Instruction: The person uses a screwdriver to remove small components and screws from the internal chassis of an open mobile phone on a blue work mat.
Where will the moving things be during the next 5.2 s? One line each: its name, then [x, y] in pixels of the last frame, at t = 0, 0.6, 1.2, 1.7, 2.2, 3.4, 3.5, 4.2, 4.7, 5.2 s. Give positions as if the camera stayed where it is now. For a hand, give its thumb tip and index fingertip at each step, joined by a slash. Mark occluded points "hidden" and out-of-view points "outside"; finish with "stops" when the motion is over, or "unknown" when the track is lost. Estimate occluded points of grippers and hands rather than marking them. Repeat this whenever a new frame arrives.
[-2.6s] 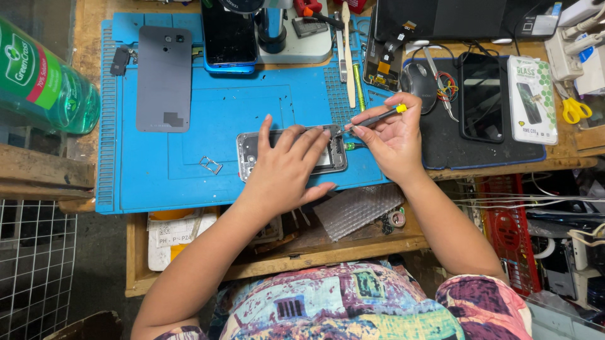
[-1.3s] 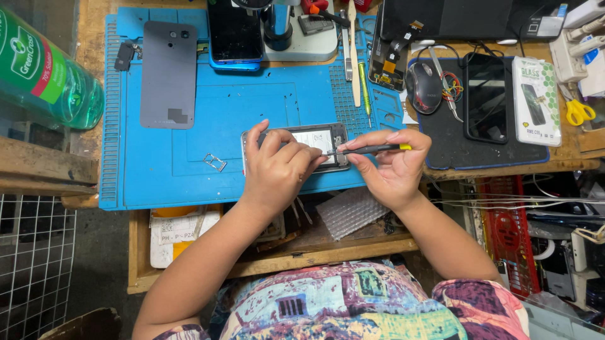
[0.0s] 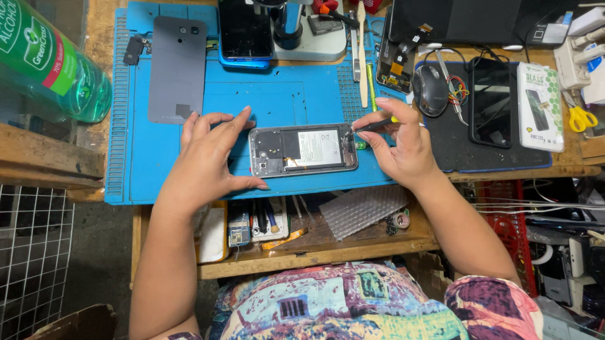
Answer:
black precision screwdriver with yellow cap: [374, 126] [361, 118] [367, 119] [361, 119] [364, 117] [309, 94] [298, 93] [386, 96] [387, 121] [384, 122]
right hand: [362, 132]/[380, 101] [354, 126]/[357, 102] [345, 130]/[366, 94] [344, 136]/[359, 101] [351, 133]/[365, 100] [299, 107]/[310, 74] [290, 106]/[298, 75] [365, 107]/[396, 74] [374, 122]/[398, 98] [371, 125]/[396, 99]

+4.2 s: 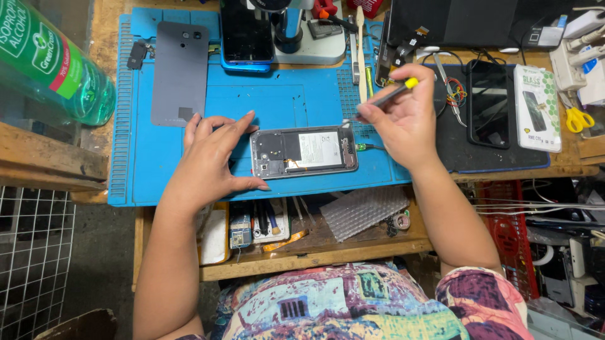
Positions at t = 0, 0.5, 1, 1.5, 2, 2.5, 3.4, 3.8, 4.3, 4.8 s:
black precision screwdriver with yellow cap: [384, 98] [385, 123] [382, 124] [382, 124] [382, 125] [383, 125] [384, 126] [366, 140] stops
left hand: [265, 193]/[251, 112] [265, 193]/[252, 114] [264, 193]/[252, 114] [264, 194]/[251, 113] [280, 198]/[267, 123] [345, 204]/[337, 149] [342, 197]/[338, 150] [342, 197]/[338, 149] [281, 187]/[267, 123] [271, 189]/[262, 122]
right hand: [363, 109]/[394, 77] [373, 124]/[396, 100] [370, 127]/[394, 102] [368, 127]/[393, 102] [367, 127]/[393, 102] [368, 127]/[393, 102] [367, 128]/[394, 103] [349, 152]/[363, 126] [353, 148]/[369, 120] [351, 151]/[364, 121]

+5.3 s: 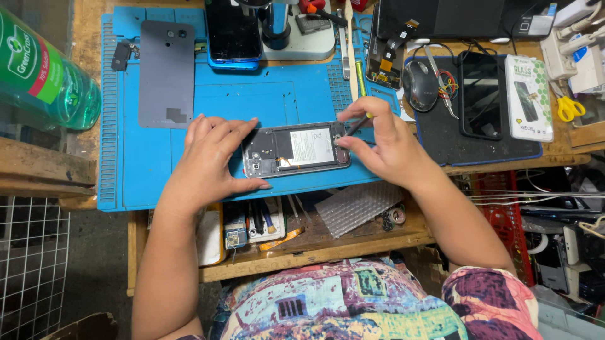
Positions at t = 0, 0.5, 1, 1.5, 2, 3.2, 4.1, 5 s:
black precision screwdriver with yellow cap: [354, 127] [356, 129] [356, 131] [355, 132] [355, 132] [316, 76] [386, 107] [385, 128]
right hand: [342, 142]/[355, 111] [351, 138]/[356, 112] [350, 139]/[354, 115] [347, 139]/[351, 115] [348, 141]/[351, 114] [307, 85]/[320, 41] [372, 113]/[401, 85] [375, 132]/[402, 113]

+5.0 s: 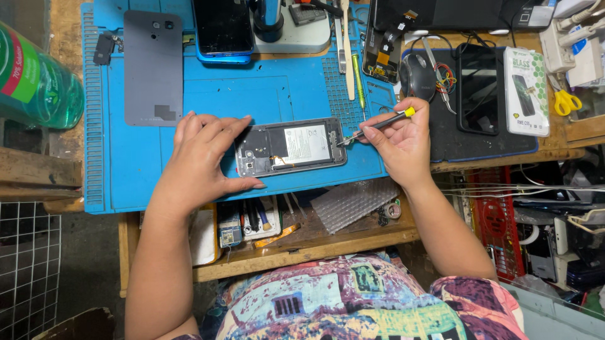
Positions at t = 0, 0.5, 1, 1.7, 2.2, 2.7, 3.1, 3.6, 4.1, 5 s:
black precision screwdriver with yellow cap: [379, 125] [378, 127] [383, 128] [351, 158] [351, 167] [351, 168] [365, 159] [372, 133] [358, 134] [350, 133]
left hand: [258, 187]/[247, 118] [259, 189]/[247, 119] [259, 189]/[245, 118] [303, 179]/[300, 171] [303, 179]/[298, 170] [302, 178]/[298, 170] [309, 189]/[294, 148] [266, 191]/[245, 111] [266, 189]/[246, 115] [265, 188]/[246, 116]
right hand: [369, 128]/[396, 108] [368, 130]/[394, 111] [373, 131]/[399, 110] [329, 160]/[365, 133] [328, 170]/[366, 147] [326, 171]/[366, 149] [339, 160]/[383, 132] [360, 139]/[386, 106] [349, 142]/[362, 112] [343, 140]/[348, 114]

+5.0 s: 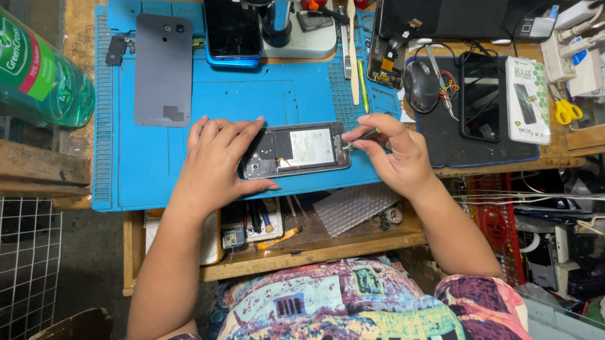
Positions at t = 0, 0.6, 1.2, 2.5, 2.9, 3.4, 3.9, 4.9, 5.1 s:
black precision screwdriver with yellow cap: [363, 137] [366, 133] [362, 135] [363, 139] [369, 135] [326, 84] [370, 92] [391, 122] [390, 122]
right hand: [355, 143]/[362, 118] [356, 137]/[369, 115] [348, 141]/[362, 114] [351, 145]/[365, 124] [354, 140]/[376, 114] [318, 90]/[326, 62] [359, 101]/[379, 71] [385, 124]/[403, 111] [386, 126]/[404, 111]

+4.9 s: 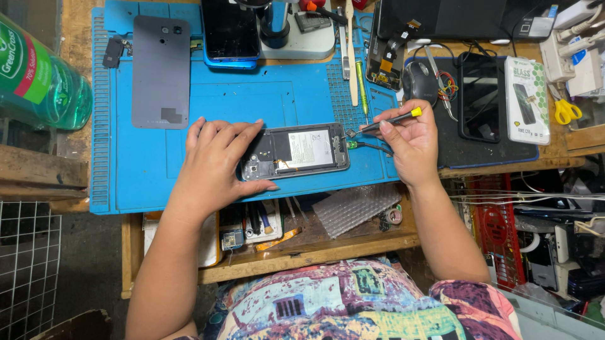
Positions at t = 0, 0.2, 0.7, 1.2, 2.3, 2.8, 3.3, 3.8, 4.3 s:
black precision screwdriver with yellow cap: [389, 122] [388, 122] [390, 123] [385, 126] [358, 125] [361, 126] [358, 125] [358, 128] [334, 84]
right hand: [383, 124]/[400, 111] [383, 126]/[401, 111] [385, 127]/[403, 112] [374, 131]/[393, 111] [345, 134]/[356, 104] [338, 137]/[362, 102] [343, 132]/[357, 105] [342, 137]/[361, 108] [321, 95]/[338, 63]

